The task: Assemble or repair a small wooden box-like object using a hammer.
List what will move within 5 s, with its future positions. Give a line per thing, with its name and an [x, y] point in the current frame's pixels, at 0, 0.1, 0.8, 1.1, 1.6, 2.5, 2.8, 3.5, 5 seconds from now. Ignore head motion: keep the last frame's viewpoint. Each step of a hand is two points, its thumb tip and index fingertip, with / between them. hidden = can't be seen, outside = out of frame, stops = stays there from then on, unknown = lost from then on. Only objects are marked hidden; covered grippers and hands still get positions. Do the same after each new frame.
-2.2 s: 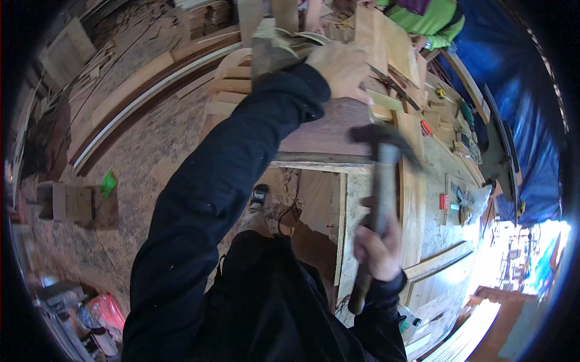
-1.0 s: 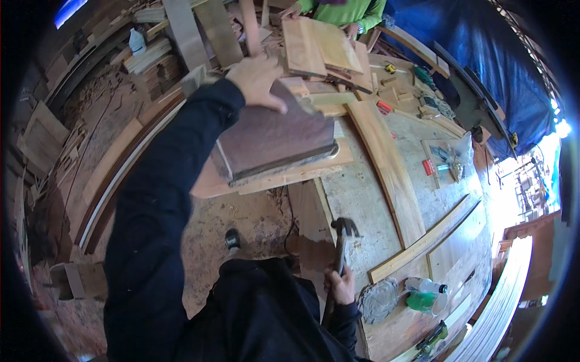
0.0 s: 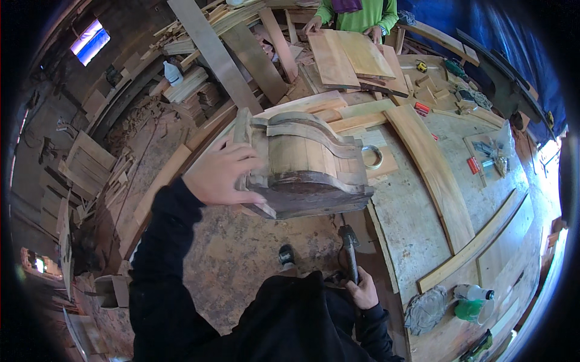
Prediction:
claw hammer: [352, 258] [346, 258] [311, 294] [281, 327] [274, 338] [258, 292] [232, 248] [203, 188] [128, 131]
curved wooden box: [304, 167] [300, 169] [304, 164] [319, 151] [196, 197] [166, 294] [152, 284] [122, 261] [141, 169]
left hand: [257, 196]/[261, 159] [240, 203]/[251, 166] [247, 175]/[251, 151] [240, 199]/[249, 163] [125, 252]/[126, 218] [105, 271]/[105, 275] [97, 257]/[97, 263] [83, 234]/[85, 240] [109, 145]/[108, 146]
right hand: [346, 282]/[348, 275] [343, 281]/[344, 275] [290, 304]/[295, 305] [261, 324]/[265, 327] [260, 339]/[265, 339] [256, 299]/[259, 300] [197, 260]/[202, 264] [204, 198]/[208, 200] [124, 134]/[127, 135]

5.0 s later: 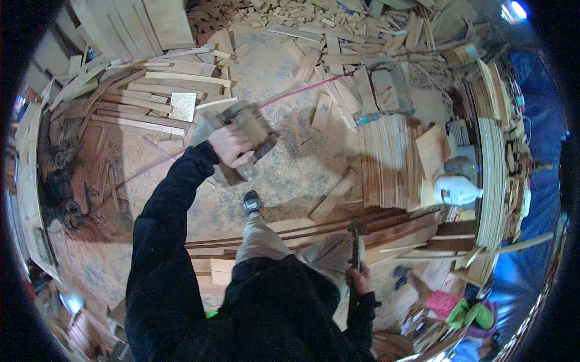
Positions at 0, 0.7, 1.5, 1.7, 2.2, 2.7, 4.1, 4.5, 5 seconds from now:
claw hammer: [356, 252] [326, 210] [304, 187] [291, 180] [297, 181] [301, 178] [325, 184] [318, 185] [309, 190]
curved wooden box: [240, 138] [286, 168] [286, 168] [286, 168] [286, 168] [286, 168] [286, 168] [246, 166] [257, 193]
left hand: [250, 154]/[243, 149] [247, 245]/[246, 252] [256, 214]/[256, 216] [258, 199]/[257, 202] [258, 203]/[255, 198] [255, 220]/[251, 210] [261, 205]/[252, 193] [249, 202]/[237, 194] [260, 215]/[252, 201]
right hand: [351, 268]/[350, 262] [323, 209]/[323, 214] [302, 194]/[300, 190] [287, 184]/[288, 182] [284, 178]/[285, 176] [295, 183]/[297, 178] [319, 192]/[321, 185] [311, 192]/[313, 188] [305, 198]/[308, 195]

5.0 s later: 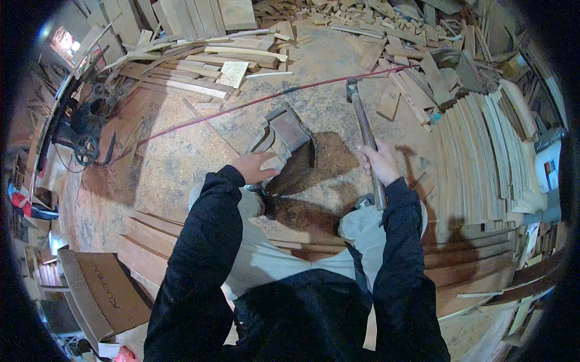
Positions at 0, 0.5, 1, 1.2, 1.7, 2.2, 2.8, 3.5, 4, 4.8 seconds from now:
claw hammer: [366, 134] [296, 164] [303, 152] [260, 166] [262, 160] [267, 153] [307, 146] [339, 127] [328, 130] [326, 144]
curved wooden trim strip: hidden hidden hidden hidden hidden hidden hidden hidden [275, 175] [289, 187]
left hand: [277, 175]/[272, 154] [186, 114]/[202, 111] [176, 116]/[196, 111] [171, 127]/[191, 121] [156, 136]/[175, 127] [155, 137]/[170, 129] [172, 123]/[185, 118] [252, 143]/[258, 138] [238, 180]/[235, 170] [285, 196]/[277, 190]
right hand: [359, 148]/[364, 147] [306, 185]/[312, 175] [310, 167]/[321, 158] [280, 184]/[292, 172] [283, 175]/[299, 168] [292, 174]/[305, 163] [321, 175]/[329, 173] [341, 162]/[349, 158] [334, 165]/[344, 164] [335, 176]/[341, 174]

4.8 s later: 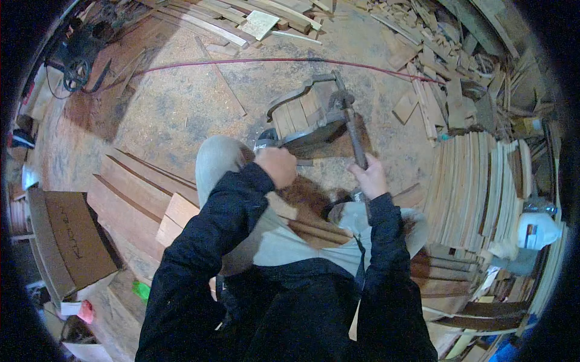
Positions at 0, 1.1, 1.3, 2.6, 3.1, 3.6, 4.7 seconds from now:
claw hammer: [353, 131] [352, 128] [353, 134] [308, 135] [296, 142] [370, 130] [374, 122]
curved wooden box: [306, 116] [323, 124] [328, 122] [310, 113] stops
dark wooden base panel: hidden hidden hidden [380, 90] [380, 90] [378, 106] [381, 110]
curved wooden trim strip: [302, 163] [314, 153] stops
left hand: [296, 172]/[288, 163] [304, 147]/[300, 139] [308, 150]/[308, 142] [300, 143]/[296, 134] [295, 140]/[293, 132] stops
right hand: [352, 166]/[358, 165] [355, 161]/[361, 151] [367, 157]/[373, 148] [353, 161]/[359, 152] [338, 162]/[346, 149] [381, 159]/[383, 157] [378, 149]/[384, 151]

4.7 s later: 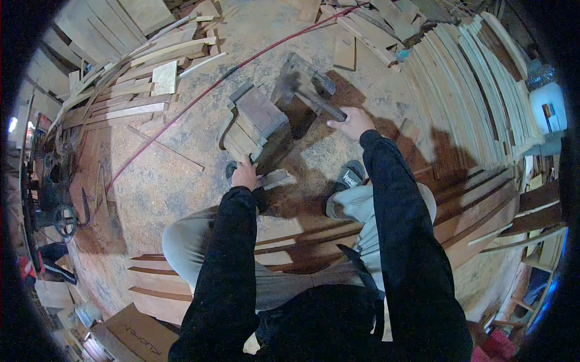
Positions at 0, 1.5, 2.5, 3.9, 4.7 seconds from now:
claw hammer: [314, 100] [327, 137] [336, 140] [348, 154] [353, 153]
curved wooden box: [256, 129] [252, 131] [248, 127] [245, 131] [254, 131]
dark wooden base panel: [304, 91] [315, 108] stops
left hand: [258, 164]/[246, 159] [241, 166]/[233, 158] [257, 129]/[229, 113] [256, 132]/[220, 117] [260, 134]/[230, 116]
right hand: [335, 125]/[345, 121] [325, 155]/[328, 160] [330, 158]/[338, 162] [336, 170]/[354, 167] [339, 163]/[345, 169]

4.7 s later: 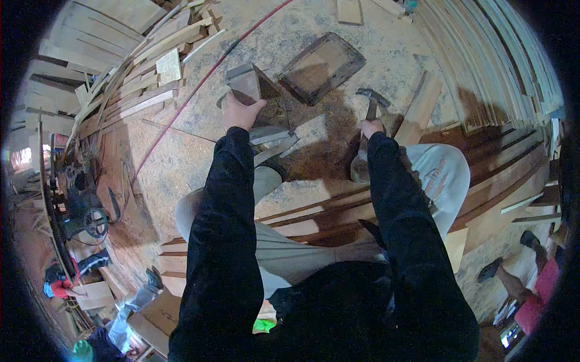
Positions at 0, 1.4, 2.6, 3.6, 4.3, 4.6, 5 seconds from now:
claw hammer: [372, 110] [378, 98] [223, 54] [271, 37] [247, 41] [288, 28] [291, 32]
curved wooden box: [257, 101] [251, 114] [255, 107] [259, 106] [263, 101] stops
left hand: [264, 103]/[230, 91] [218, 124]/[206, 114] [236, 108]/[210, 107] [241, 109]/[212, 104] unknown
right hand: [359, 123]/[366, 129] [383, 91]/[382, 93] [211, 22]/[223, 24] outside outside outside outside

